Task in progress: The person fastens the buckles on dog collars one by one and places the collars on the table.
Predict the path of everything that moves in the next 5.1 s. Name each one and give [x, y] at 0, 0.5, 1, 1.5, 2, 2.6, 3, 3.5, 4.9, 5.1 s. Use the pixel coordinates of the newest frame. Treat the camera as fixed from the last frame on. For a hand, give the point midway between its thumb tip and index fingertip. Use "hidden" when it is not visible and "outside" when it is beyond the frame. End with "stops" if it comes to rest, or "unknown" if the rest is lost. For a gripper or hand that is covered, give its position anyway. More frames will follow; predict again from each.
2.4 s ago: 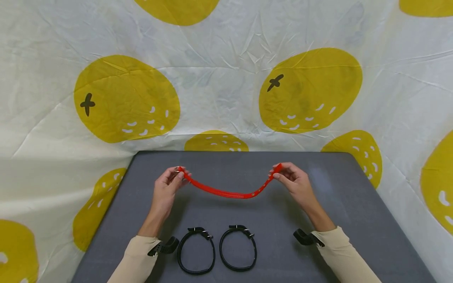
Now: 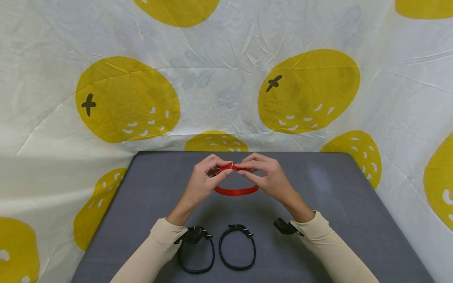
red dog collar: [236, 192] [236, 192] [236, 193] [236, 200] [238, 203] [242, 208] [243, 208] [238, 202] stops
right hand: [243, 173] [242, 174] [240, 175] [242, 180] [244, 181] [247, 181] [248, 183] [243, 182] [244, 170] [244, 171]

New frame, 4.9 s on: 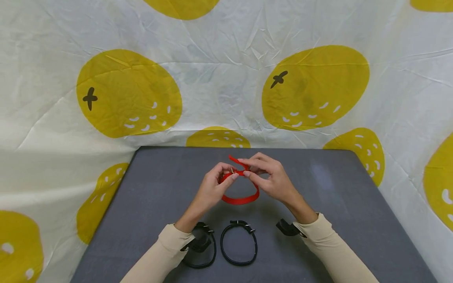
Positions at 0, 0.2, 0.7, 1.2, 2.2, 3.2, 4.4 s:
left hand: [241, 175] [241, 175] [242, 176] [243, 176] [241, 175] [239, 170] [233, 166]
right hand: [247, 170] [247, 170] [249, 174] [255, 175] [248, 176] [240, 175] [246, 176]

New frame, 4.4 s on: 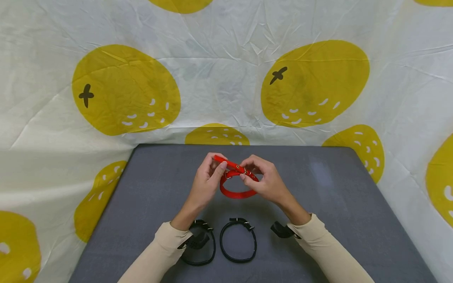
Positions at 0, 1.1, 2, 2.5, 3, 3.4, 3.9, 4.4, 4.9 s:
left hand: [232, 163] [237, 170] [242, 175] [235, 166] [238, 171] [240, 172] stops

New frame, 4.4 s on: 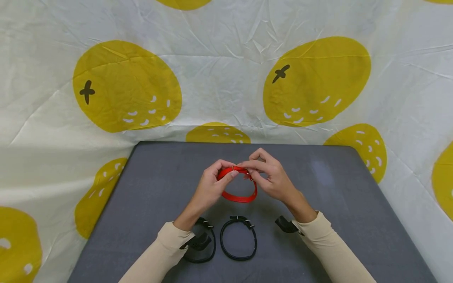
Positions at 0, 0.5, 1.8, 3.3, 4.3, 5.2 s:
red dog collar: [239, 199] [238, 196] [239, 190] [252, 212] [264, 225] [274, 237]
left hand: [241, 172] [241, 171] [236, 165] [246, 180] [254, 195] [265, 207]
right hand: [250, 169] [246, 170] [242, 172] [266, 180] [277, 194] [287, 207]

